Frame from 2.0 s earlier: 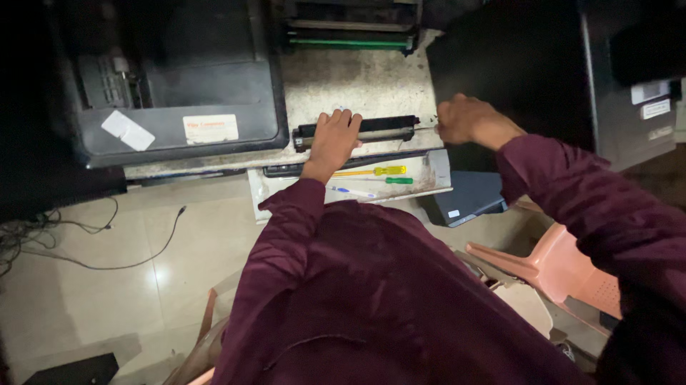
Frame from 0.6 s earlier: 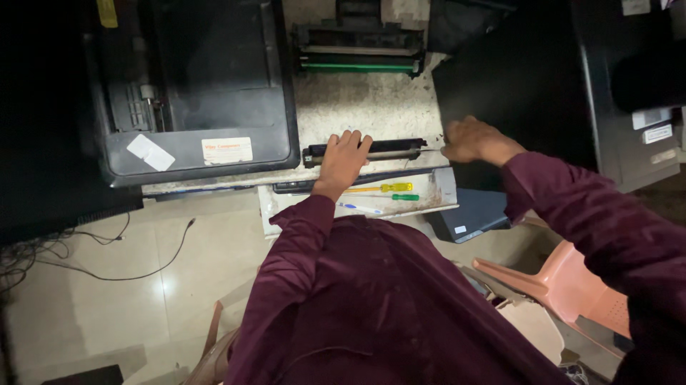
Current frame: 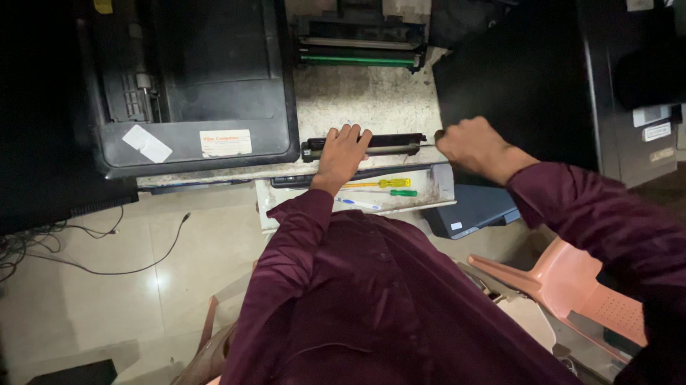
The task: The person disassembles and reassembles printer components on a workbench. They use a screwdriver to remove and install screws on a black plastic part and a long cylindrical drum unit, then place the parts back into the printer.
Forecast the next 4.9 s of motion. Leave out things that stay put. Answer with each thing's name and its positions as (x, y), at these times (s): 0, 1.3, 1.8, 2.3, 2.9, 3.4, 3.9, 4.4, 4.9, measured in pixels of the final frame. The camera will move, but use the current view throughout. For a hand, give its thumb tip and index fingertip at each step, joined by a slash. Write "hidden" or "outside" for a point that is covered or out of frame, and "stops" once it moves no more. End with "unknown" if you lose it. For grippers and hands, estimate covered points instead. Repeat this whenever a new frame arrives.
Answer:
long black plastic cartridge section: (362, 147) (362, 147) (362, 147) (362, 146) (365, 157) (364, 148) (377, 141) (408, 155) (401, 166)
large green-handled screwdriver: (442, 143) (446, 144) (445, 146) (438, 147) (445, 159) (444, 147) (460, 166) (469, 212) (460, 218)
left hand: (366, 155)/(365, 137) (364, 156)/(363, 135) (363, 157)/(361, 136) (363, 158)/(361, 136) (358, 165)/(368, 144) (357, 174)/(364, 125) (381, 163)/(381, 121) (399, 182)/(408, 116) (380, 177)/(391, 133)
right hand: (446, 154)/(450, 149) (452, 153)/(460, 139) (453, 159)/(464, 140) (453, 156)/(450, 146) (462, 174)/(464, 168) (450, 164)/(464, 162) (476, 189)/(496, 170) (484, 232)/(515, 211) (479, 247)/(502, 226)

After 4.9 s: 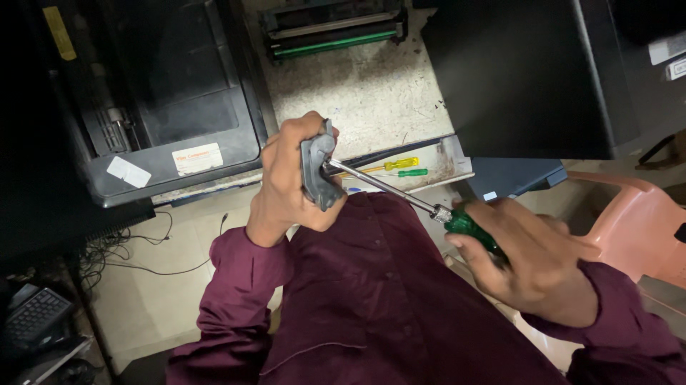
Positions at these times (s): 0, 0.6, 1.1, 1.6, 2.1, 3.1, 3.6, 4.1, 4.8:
long black plastic cartridge section: (319, 169) (322, 181) (325, 194) (322, 190) (323, 197) (332, 211) (326, 192) (325, 204) (338, 209)
large green-handled screwdriver: (427, 207) (425, 209) (431, 221) (429, 218) (434, 225) (436, 225) (435, 216) (443, 224) (455, 229)
left hand: (331, 176)/(321, 131) (330, 181)/(326, 138) (329, 195)/(327, 160) (330, 194)/(318, 149) (339, 195)/(322, 157) (343, 207)/(331, 165) (334, 199)/(320, 154) (327, 204)/(320, 160) (336, 211)/(334, 163)
right hand: (451, 236)/(474, 210) (447, 238)/(468, 212) (458, 248)/(439, 221) (459, 247)/(466, 219) (461, 239)/(476, 218) (468, 240)/(459, 245) (460, 246)/(479, 229) (478, 237)/(500, 222) (482, 245)/(506, 222)

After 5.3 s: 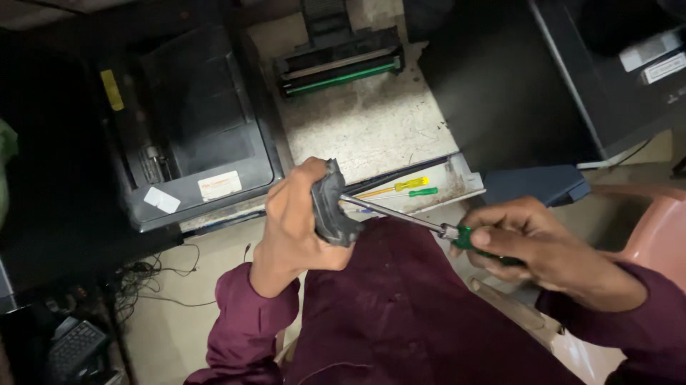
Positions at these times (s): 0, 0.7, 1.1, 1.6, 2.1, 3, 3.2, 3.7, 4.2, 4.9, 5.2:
long black plastic cartridge section: (333, 206) (364, 219) (377, 185) (356, 157) (349, 153) stops
large green-handled screwdriver: (438, 229) (407, 189) (451, 156) (433, 166) (434, 165) (441, 165) (440, 165) (438, 163) (440, 164) (442, 142) (429, 131)
left hand: (343, 215)/(328, 173) (382, 227)/(412, 188) (370, 206)/(368, 153) (350, 177)/(345, 149) (349, 171)/(338, 142) (354, 170)/(339, 137) (357, 164)/(344, 133) (370, 149)/(366, 122) (364, 148)/(360, 124) (365, 150)/(364, 134) (360, 157)/(358, 141)
right hand: (476, 236)/(472, 256) (403, 212)/(402, 195) (437, 174)/(440, 184) (428, 172)/(432, 168) (434, 170)/(435, 169) (440, 170)/(436, 172) (439, 172)/(435, 173) (438, 170)/(433, 173) (439, 171)/(436, 174) (435, 155)/(443, 155) (429, 146)/(434, 131)

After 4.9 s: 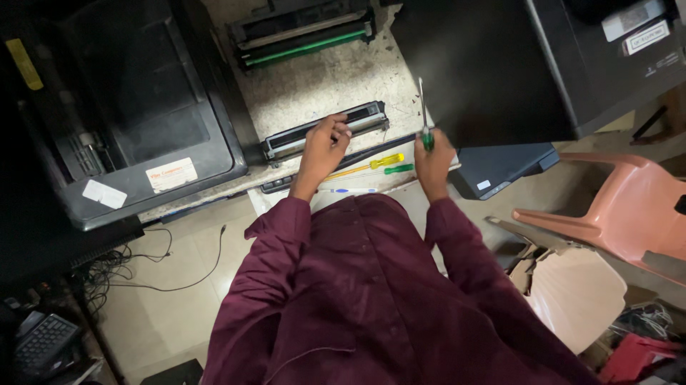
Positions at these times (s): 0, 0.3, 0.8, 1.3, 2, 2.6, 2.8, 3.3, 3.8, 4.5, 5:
large green-handled screwdriver: (426, 125) (413, 114) (417, 141) (425, 149) (424, 151) (408, 162) (396, 169) (385, 175) (388, 182) (371, 187) (370, 158)
left hand: (346, 135)/(345, 116) (341, 141)/(338, 124) (331, 149)/(332, 134) (334, 151)/(335, 136) (334, 150)/(335, 135) (358, 134)/(361, 120) (364, 127)/(369, 108) (358, 129)/(366, 121) (345, 157)/(349, 155) (317, 171)/(322, 172) (316, 172)/(318, 169)
right hand: (418, 139)/(427, 140) (413, 130)/(418, 114) (412, 146)/(417, 144) (421, 154)/(419, 156) (420, 159)/(418, 162) (406, 175)/(403, 174) (398, 188)/(395, 183) (390, 193)/(385, 188) (395, 194)/(393, 178) (394, 198)/(390, 183) (393, 140)/(401, 140)

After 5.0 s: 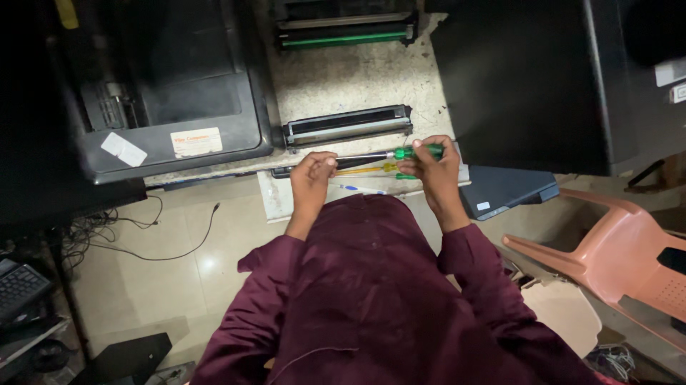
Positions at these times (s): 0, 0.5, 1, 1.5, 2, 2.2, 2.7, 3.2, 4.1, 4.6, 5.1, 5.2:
long black plastic cartridge section: (347, 127) (347, 127) (347, 127) (342, 124) (354, 104) (338, 125) (330, 148) (327, 167) (326, 159) (335, 163) stops
large green-handled screwdriver: (390, 155) (391, 154) (405, 150) (413, 151) (424, 150) (431, 147) (465, 143) (474, 175) (460, 186) (461, 190) (459, 183) (459, 185)
left hand: (332, 160)/(335, 158) (340, 162)/(341, 155) (305, 134)/(313, 146) (301, 134)/(304, 138) (310, 97)/(315, 105) (293, 81)/(297, 78) (317, 139)/(356, 92) (341, 179)/(381, 133) (341, 180)/(368, 122) (345, 178)/(361, 132) (341, 184)/(357, 132) (340, 183)/(356, 133)
right hand: (417, 142)/(424, 143) (418, 144)/(417, 146) (437, 140)/(436, 144) (445, 139)/(444, 141) (460, 139)/(458, 139) (472, 139)/(469, 139) (522, 151)/(540, 138) (537, 194)/(584, 168) (505, 203)/(543, 177) (488, 208)/(520, 190) (476, 210)/(513, 177) (488, 201)/(521, 178)

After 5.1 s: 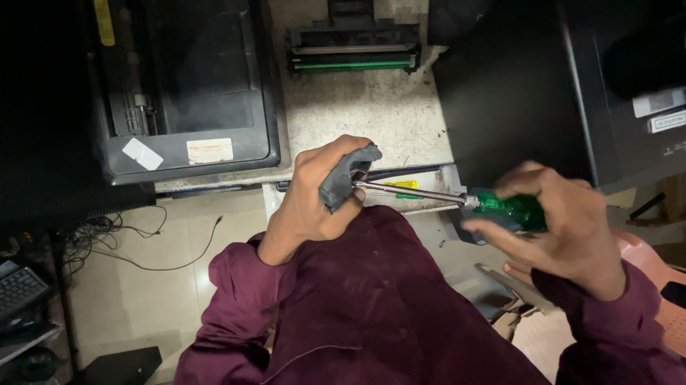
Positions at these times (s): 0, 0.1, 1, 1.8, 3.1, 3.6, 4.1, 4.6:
long black plastic cartridge section: (346, 179) (345, 178) (348, 182) (345, 187) (336, 168) stops
large green-handled screwdriver: (459, 199) (458, 201) (463, 193) (451, 206) (431, 196) (430, 190) (433, 191) (439, 184)
left hand: (352, 195)/(368, 149) (351, 194)/(367, 150) (357, 199)/(369, 152) (352, 200)/(370, 157) (352, 178)/(363, 160) stops
right hand: (474, 225)/(507, 195) (485, 217)/(515, 196) (488, 189)/(490, 180) (468, 228)/(501, 195) (454, 220)/(476, 197) (440, 223)/(463, 190) (449, 211)/(459, 189) (460, 201)/(475, 185)

